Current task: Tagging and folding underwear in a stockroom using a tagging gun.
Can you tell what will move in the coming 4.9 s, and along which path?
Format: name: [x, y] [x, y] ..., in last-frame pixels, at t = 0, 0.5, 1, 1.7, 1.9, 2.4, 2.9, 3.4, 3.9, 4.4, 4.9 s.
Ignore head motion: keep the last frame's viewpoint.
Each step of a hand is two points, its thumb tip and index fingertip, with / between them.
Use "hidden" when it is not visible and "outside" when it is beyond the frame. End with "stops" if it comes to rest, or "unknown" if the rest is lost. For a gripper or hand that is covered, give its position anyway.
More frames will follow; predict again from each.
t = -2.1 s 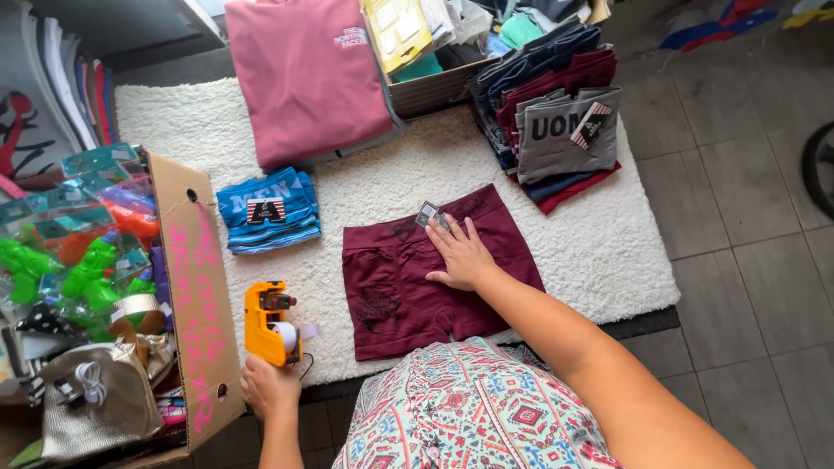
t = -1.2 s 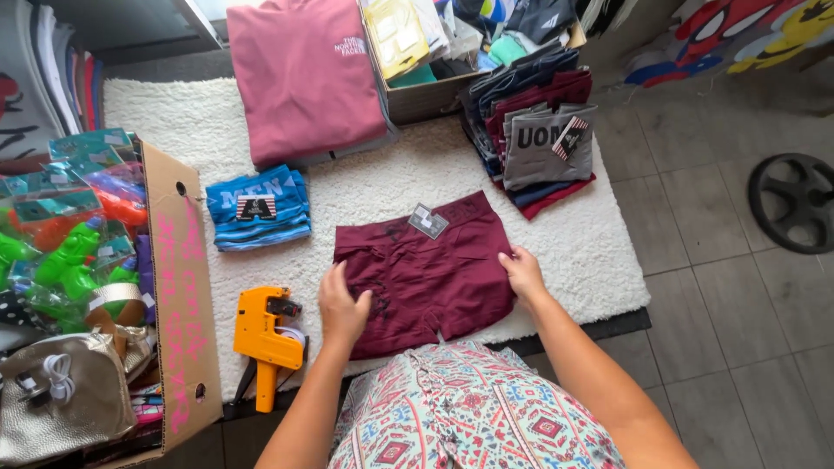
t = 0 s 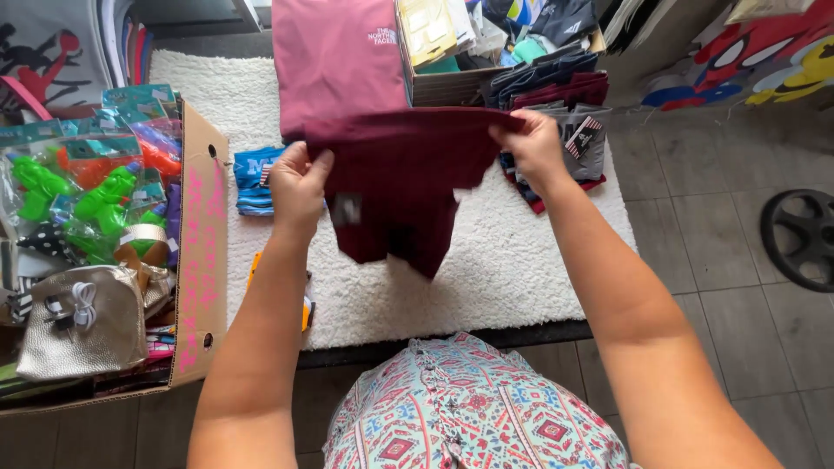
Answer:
maroon boxer briefs: [397, 176] [423, 209] [424, 259] [428, 264] [429, 265] [420, 240] [421, 244] [419, 233] [417, 224] stops
left hand: [335, 149]/[336, 149] [369, 270]/[374, 271] [372, 327]/[376, 325] [363, 248]/[354, 230] [378, 229]/[375, 215] [371, 221]/[355, 185] [381, 331]/[392, 304] [375, 298]/[373, 295] [367, 256]/[362, 259] [380, 256]/[361, 237] [412, 300]/[406, 263]
right hand: [480, 129]/[490, 126] [499, 261]/[491, 256] [489, 328]/[487, 324] [464, 218]/[467, 211] [456, 207]/[451, 195] [486, 212]/[492, 187] [490, 328]/[471, 295] [490, 308]/[482, 301] [480, 238]/[479, 236] [474, 247]/[487, 220] [435, 290]/[432, 251]

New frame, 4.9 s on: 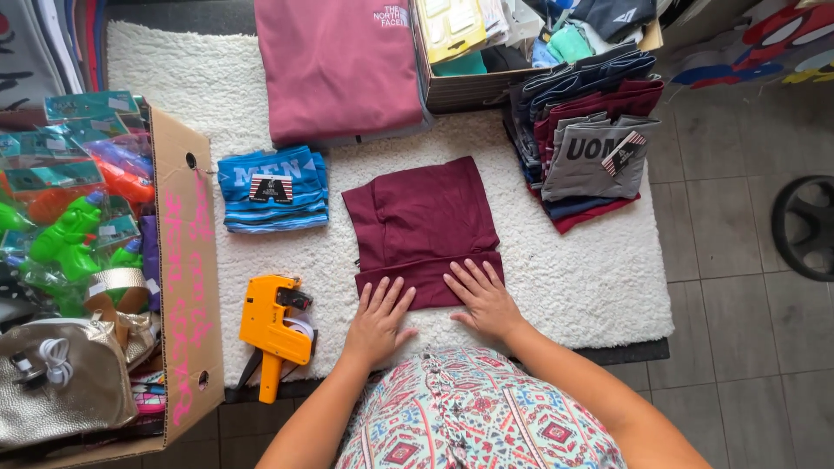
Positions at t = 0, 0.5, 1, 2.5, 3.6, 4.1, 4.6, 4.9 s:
maroon boxer briefs: [425, 234] [427, 238] [433, 242] [432, 258] [426, 250] [418, 251] [404, 264] [392, 270]
left hand: [421, 330]/[414, 289] [362, 207]/[346, 208] [337, 198]/[373, 212] [372, 248]/[357, 223] [455, 290]/[452, 250] [456, 237]/[443, 234] [407, 254]/[405, 244] [393, 255]/[390, 247]
right hand: [445, 321]/[442, 276] [483, 169]/[473, 178] [495, 170]/[488, 179] [488, 224]/[503, 198] [488, 248]/[504, 238] [454, 252]/[455, 243] [435, 265]/[429, 245] [404, 279]/[386, 253]

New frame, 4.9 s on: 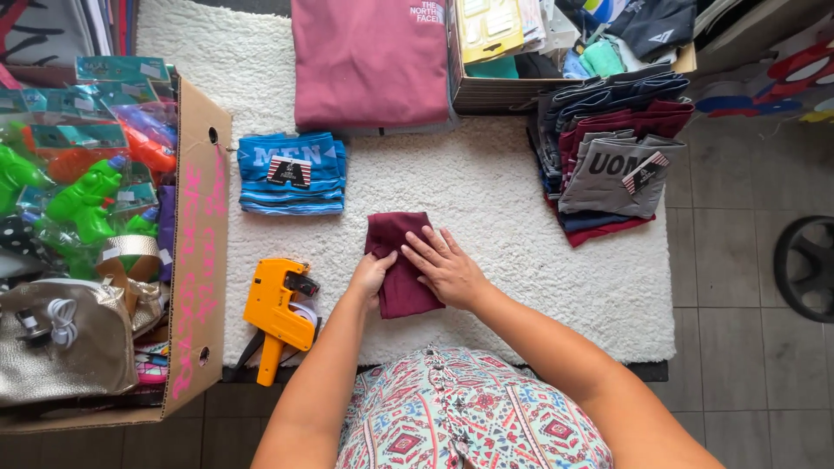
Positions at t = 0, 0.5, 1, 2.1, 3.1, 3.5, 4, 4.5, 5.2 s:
maroon boxer briefs: [403, 264] [402, 261] [411, 256] [408, 256] [426, 264] [431, 278] [429, 279] [435, 284] [429, 275]
left hand: [406, 249]/[402, 241] [392, 260]/[378, 249] [425, 286]/[413, 243] [405, 265]/[396, 226] [355, 251]/[412, 245] [409, 264]/[399, 272] [391, 259]/[382, 234] [423, 267]/[427, 267] [408, 259]/[395, 256]
right hand: [416, 274]/[401, 247] [404, 278]/[398, 235] [426, 217]/[406, 211] [417, 271]/[412, 227] [431, 299]/[421, 289] [475, 308]/[487, 286] [468, 271]/[479, 264] [463, 271]/[470, 256] [447, 261]/[450, 259]

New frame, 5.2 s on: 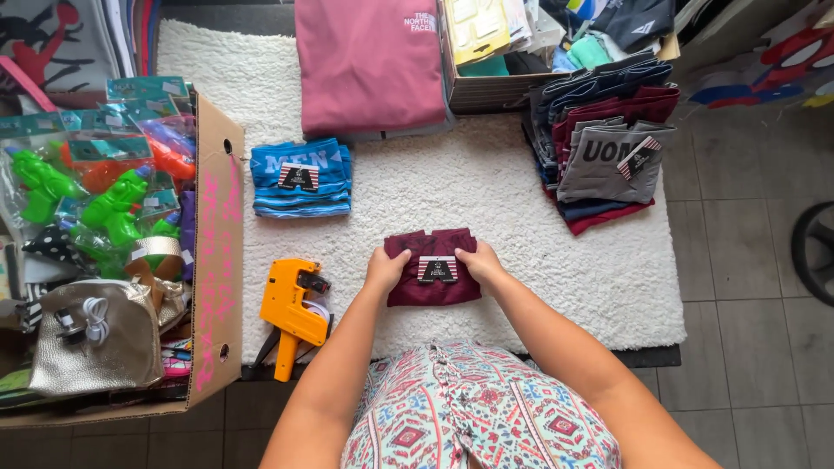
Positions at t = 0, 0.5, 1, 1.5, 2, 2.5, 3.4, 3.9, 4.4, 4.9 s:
maroon boxer briefs: [431, 267] [326, 199] [299, 178] [289, 176] stops
gray UOMO boxer briefs: [612, 164] [612, 164] [612, 164] [612, 164] [596, 166] [609, 172] [456, 340] [479, 319] [455, 271] [440, 251]
left hand: [410, 253]/[398, 253] [295, 198]/[291, 179] [255, 171]/[257, 158] [335, 184]/[314, 145] [353, 257]/[343, 234] [405, 307]/[401, 285] [395, 345]/[395, 338] [354, 351]/[350, 349] [359, 222]/[349, 205] [380, 314]/[358, 303]
right hand: [447, 251]/[451, 251] [355, 188]/[348, 169] [326, 164]/[328, 158] [448, 203]/[455, 190] [600, 163]/[614, 127] [580, 204]/[558, 182] [524, 335]/[516, 325] [605, 310]/[597, 304] [552, 195]/[555, 185] [522, 285]/[526, 286]

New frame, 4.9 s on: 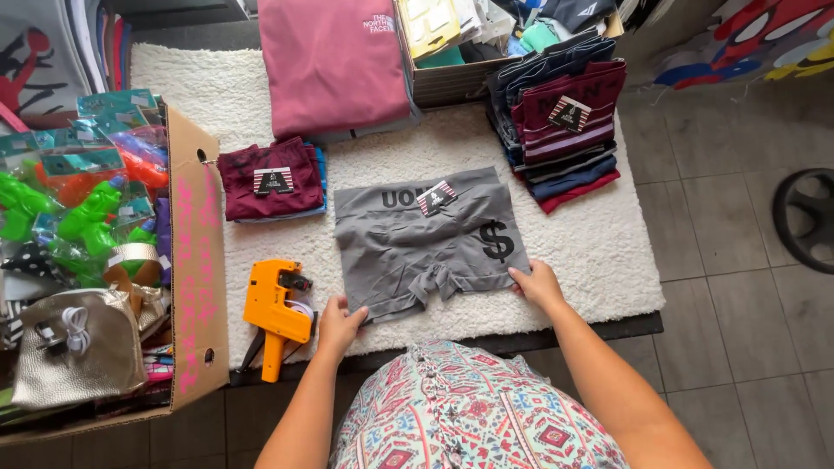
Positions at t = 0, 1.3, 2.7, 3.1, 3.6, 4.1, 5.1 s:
orange price tagging gun: [274, 309] [274, 309] [274, 309] [273, 309] [269, 311] [367, 237] [438, 209]
gray UOMO boxer briefs: [426, 245] [431, 262] stops
left hand: [370, 310]/[348, 302] [423, 341]/[422, 300] [324, 340]/[316, 324] [288, 357]/[247, 328] [277, 348]/[251, 334] [386, 270]/[371, 253] [413, 251]/[405, 247]
right hand: [509, 271]/[513, 273] [459, 306]/[447, 293] [484, 253]/[482, 232] [453, 220]/[442, 201] [449, 230]/[454, 201] [447, 258]/[456, 206] [448, 260]/[454, 213]

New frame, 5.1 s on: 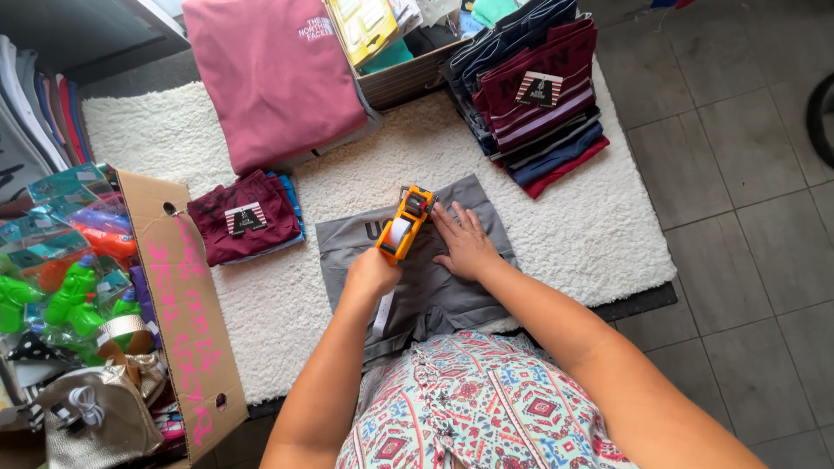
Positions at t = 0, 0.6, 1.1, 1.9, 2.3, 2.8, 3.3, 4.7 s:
orange price tagging gun: [404, 227] [261, 322] [269, 340] [254, 378] stops
gray UOMO boxer briefs: [420, 271] [420, 271] [420, 271] [380, 320] [399, 331] [380, 181] [423, 262] [418, 235]
left hand: [392, 267]/[385, 261] [281, 353]/[269, 360] [280, 373]/[261, 372] [342, 333]/[351, 328] [286, 347]/[295, 349] [243, 245]/[252, 241] [373, 356]/[380, 342] [368, 284]/[370, 295]
right hand: [435, 263]/[433, 214] [413, 259]/[410, 207] [485, 213]/[502, 189] [437, 356]/[422, 339] [490, 308]/[488, 313] [481, 158]/[486, 148] [504, 332]/[488, 325] [468, 252]/[491, 257]

